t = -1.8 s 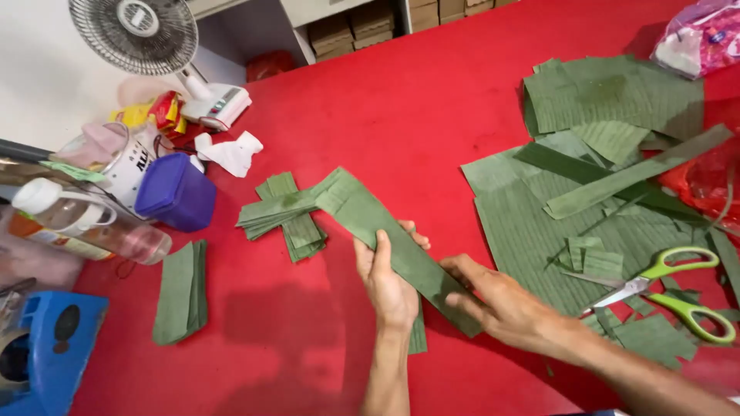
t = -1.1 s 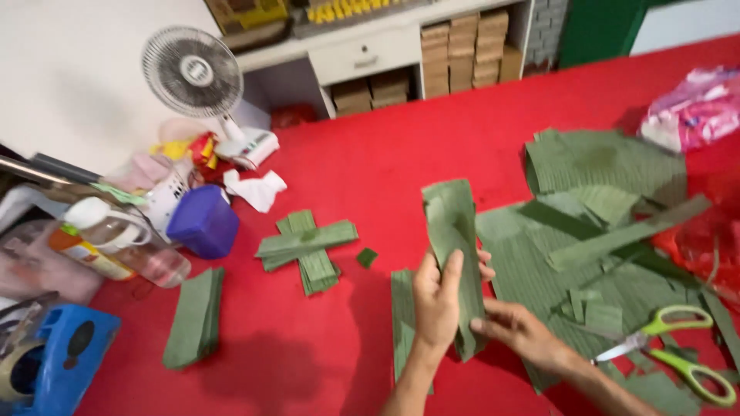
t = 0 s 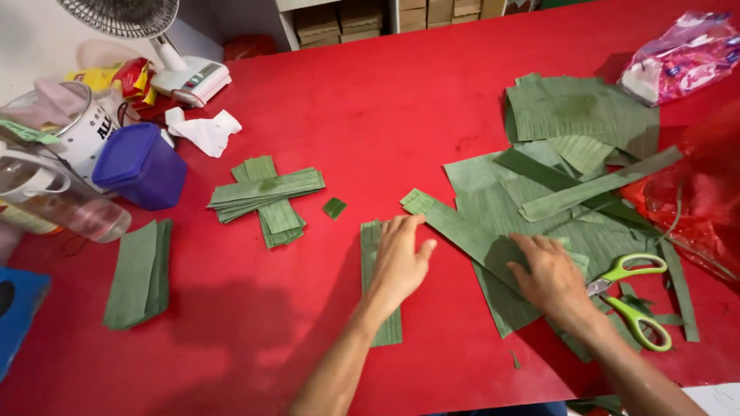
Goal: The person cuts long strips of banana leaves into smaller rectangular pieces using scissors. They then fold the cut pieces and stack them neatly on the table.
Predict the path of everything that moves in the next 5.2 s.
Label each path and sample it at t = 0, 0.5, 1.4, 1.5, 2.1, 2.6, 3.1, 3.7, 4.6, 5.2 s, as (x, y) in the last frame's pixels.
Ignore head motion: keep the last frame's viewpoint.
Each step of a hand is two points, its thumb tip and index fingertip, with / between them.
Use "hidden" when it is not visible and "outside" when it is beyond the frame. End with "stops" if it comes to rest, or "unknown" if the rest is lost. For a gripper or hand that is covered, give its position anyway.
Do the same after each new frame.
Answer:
green-handled scissors: (613, 287) (613, 287) (613, 287) (613, 287) (613, 287) (613, 287) (613, 287) (613, 287) (655, 297) (682, 292)
bundle of long banana leaf strips: (474, 239) (473, 239) (433, 238) (422, 233) (440, 203) (424, 202) (445, 195) (436, 187) (452, 206) (461, 177)
single banana leaf strip: hidden hidden (482, 202) (500, 204) stops
left hand: (431, 244)/(423, 220) (442, 234)/(412, 204) (380, 187)/(405, 179) (368, 177)/(390, 168) (458, 179)/(473, 169) (454, 183)/(473, 185) (498, 196)/(499, 203) (456, 179)/(482, 198) (469, 195)/(496, 214) (467, 153)/(500, 167)
right hand: (509, 269)/(511, 239) (498, 276)/(505, 247) (509, 226)/(503, 235) (513, 222)/(524, 193) (511, 224)/(468, 232) (507, 230)/(478, 241) (540, 220)/(502, 235) (667, 330)/(652, 282) (641, 311)/(624, 269) (650, 320)/(601, 293)

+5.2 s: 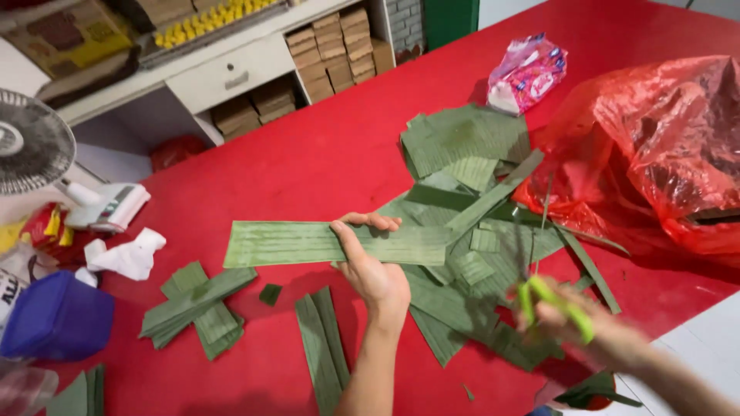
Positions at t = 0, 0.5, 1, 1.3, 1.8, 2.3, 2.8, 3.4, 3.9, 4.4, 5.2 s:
green-handled scissors: (534, 289) (497, 276) (496, 288) (501, 295) (503, 303) (510, 303) (518, 305) (534, 282) (520, 290) stops
bundle of long banana leaf strips: (335, 244) (385, 225) (398, 223) (406, 225) (417, 225) (424, 227) (431, 232) (371, 238) (284, 299) (326, 307) (323, 287)
single banana leaf strip: (415, 239) (415, 239) (415, 239) (415, 239) (415, 239) (415, 239) (415, 239) (415, 239) (415, 239) (381, 243) hidden
left hand: (333, 223)/(367, 225) (390, 203)/(422, 210) (398, 204)/(428, 212) (406, 208)/(436, 215) (420, 209)/(446, 217) (428, 212)/(455, 221) (434, 217)/(461, 226) (374, 221)/(405, 228) (290, 283)/(313, 287) (317, 287)/(345, 283) (322, 285)/(348, 271)
right hand: (543, 313)/(508, 297) (497, 305)/(467, 294) (478, 314)/(469, 310) (475, 320)/(475, 323) (481, 323)/(487, 338) (487, 322)/(490, 332) (480, 324)/(487, 331) (515, 314)/(542, 301) (468, 262)/(478, 260) (397, 264)/(404, 260) (373, 328)/(364, 324)

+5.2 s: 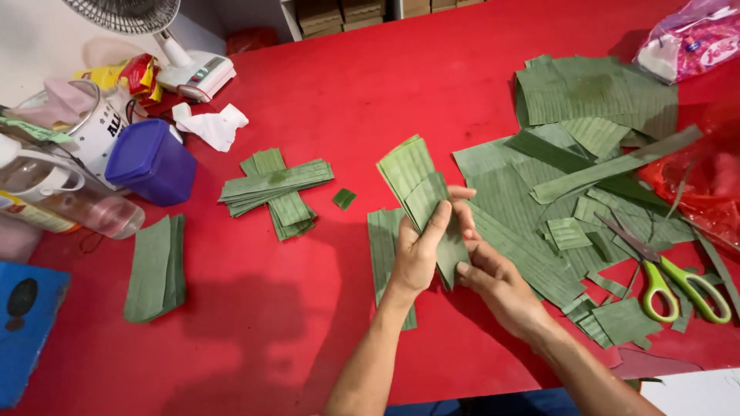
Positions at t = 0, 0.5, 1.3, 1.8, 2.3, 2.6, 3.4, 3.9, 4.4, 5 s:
green-handled scissors: (656, 263) (656, 263) (662, 273) (704, 294) (672, 302) (680, 310) (695, 337) (673, 290) (682, 287) (682, 287)
bundle of long banana leaf strips: (428, 208) (452, 214) (518, 268) (525, 279) (556, 297) (567, 301) (566, 337) (444, 296) (390, 278) hidden
second bundle of long banana leaf strips: (518, 253) (518, 253) (518, 253) (518, 253) (518, 253) (518, 253) (518, 253) (518, 253) (506, 244) (496, 223)
left hand: (446, 203)/(472, 197) (460, 202)/(492, 206) (546, 247)/(548, 267) (556, 247)/(581, 275) (601, 267)/(566, 314) (615, 271)/(570, 318) (629, 296)/(655, 335) (470, 243)/(470, 262) (398, 236)/(373, 229) (477, 189)/(473, 172)
right hand: (460, 264)/(449, 258) (480, 287)/(481, 255) (659, 303)/(674, 277) (691, 338)/(668, 300) (656, 350)/(637, 319) (660, 355)/(654, 341) (671, 377)/(683, 375) (682, 341)/(678, 276) (485, 261)/(506, 219) (474, 244)/(517, 253)

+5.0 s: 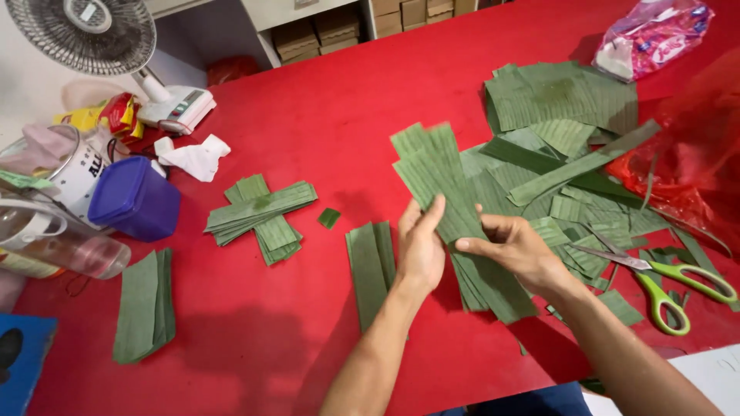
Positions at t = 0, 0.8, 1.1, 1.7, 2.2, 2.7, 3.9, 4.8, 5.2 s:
green-handled scissors: (649, 269) (649, 269) (649, 269) (649, 269) (639, 271) (665, 273) (645, 269) (629, 282) (601, 274)
second bundle of long banana leaf strips: (460, 225) (562, 187) (541, 179) (611, 194) (586, 188) (564, 204) (706, 176) (682, 184) (413, 228)
left hand: (447, 194)/(444, 179) (520, 200)/(515, 174) (491, 191)/(509, 182) (497, 195)/(515, 207) (466, 182)/(491, 194) (450, 186)/(480, 197) (500, 186)/(530, 192) (501, 190)/(531, 199) (385, 199)/(418, 203)
right hand: (450, 247)/(490, 252) (524, 238)/(493, 221) (500, 253)/(488, 239) (574, 235)/(558, 222) (652, 312)/(659, 270) (699, 299)/(673, 260) (613, 291)/(591, 291) (578, 302)/(591, 311) (601, 308)/(618, 272)

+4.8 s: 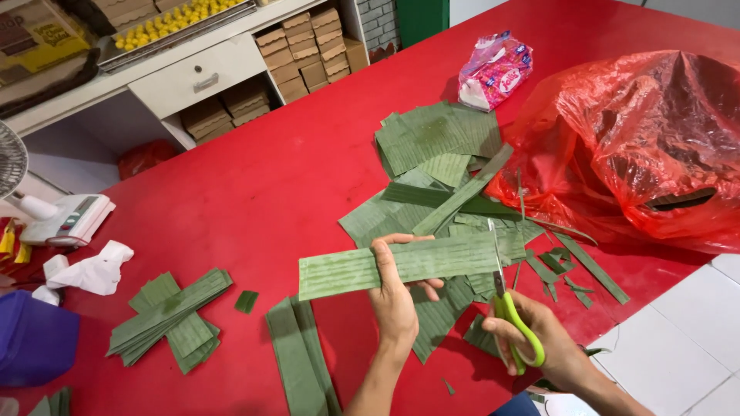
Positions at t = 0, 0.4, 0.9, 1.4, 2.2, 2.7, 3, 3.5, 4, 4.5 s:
green-handled scissors: (503, 298) (504, 285) (492, 288) (492, 288) (492, 288) (492, 288) (492, 288) (491, 292) (508, 281) (486, 314)
second bundle of long banana leaf strips: (402, 262) (256, 315) (282, 406) (279, 407) (296, 334) (312, 314) (317, 322) (354, 331) (379, 342) (395, 346)
single cut banana leaf strip: hidden hidden (309, 349) (309, 317) hidden hidden hidden hidden hidden hidden
left hand: (377, 244)/(409, 243) (257, 287)/(294, 280) (260, 360)/(285, 360) (247, 357)/(281, 350) (319, 318)/(305, 316) (317, 300)/(330, 291) (300, 306)/(315, 290) (362, 289)/(372, 314) (408, 308)/(402, 325) (425, 302)/(405, 352)
right hand: (480, 323)/(495, 328) (519, 313)/(523, 277) (309, 352)/(320, 336) (316, 313)/(323, 312) (356, 359)/(343, 334) (365, 354)/(351, 329) (376, 347)/(363, 327) (496, 319)/(496, 288) (539, 297)/(526, 260) (512, 350)/(486, 315)

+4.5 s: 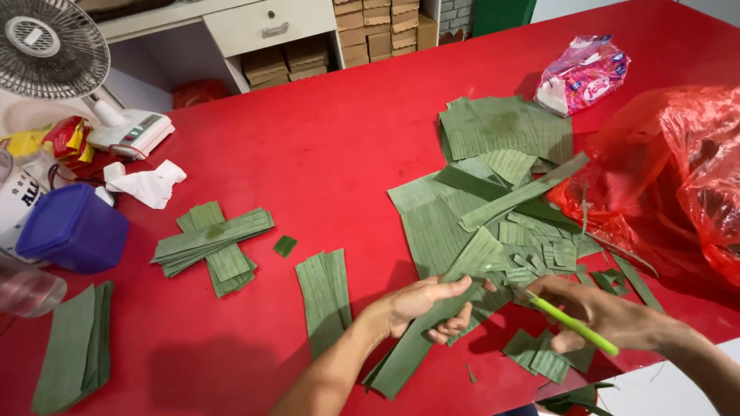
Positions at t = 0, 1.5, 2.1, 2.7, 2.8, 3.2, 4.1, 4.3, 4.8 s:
green-handled scissors: (541, 305) (551, 313) (479, 266) stops
second bundle of long banana leaf strips: (437, 314) (463, 361) (339, 309) hidden hidden hidden hidden hidden hidden
stack of cut banana leaf strips: (325, 303) (325, 303) (325, 303) (344, 295) (341, 291) (321, 235) (258, 229) stops
small dark green leaf scrap: (284, 246) (284, 246) (284, 246) (284, 246) (284, 246) (284, 246) (294, 237) (296, 235) (362, 274)
left hand: (477, 280)/(446, 322) (507, 313)/(504, 340) (317, 275)/(297, 261) (331, 291)/(295, 275) (329, 286)/(292, 265) (305, 260)/(289, 250) (189, 264)/(186, 258) (196, 260)/(191, 255) (232, 257)/(226, 254)
right hand: (550, 349)/(525, 312) (556, 355)/(564, 333) (492, 279)/(487, 259) (341, 293)/(336, 281) (341, 290)/(334, 277) (338, 270)/(331, 251) (256, 227)/(263, 222) (294, 223)/(294, 219) (366, 277)/(357, 275)

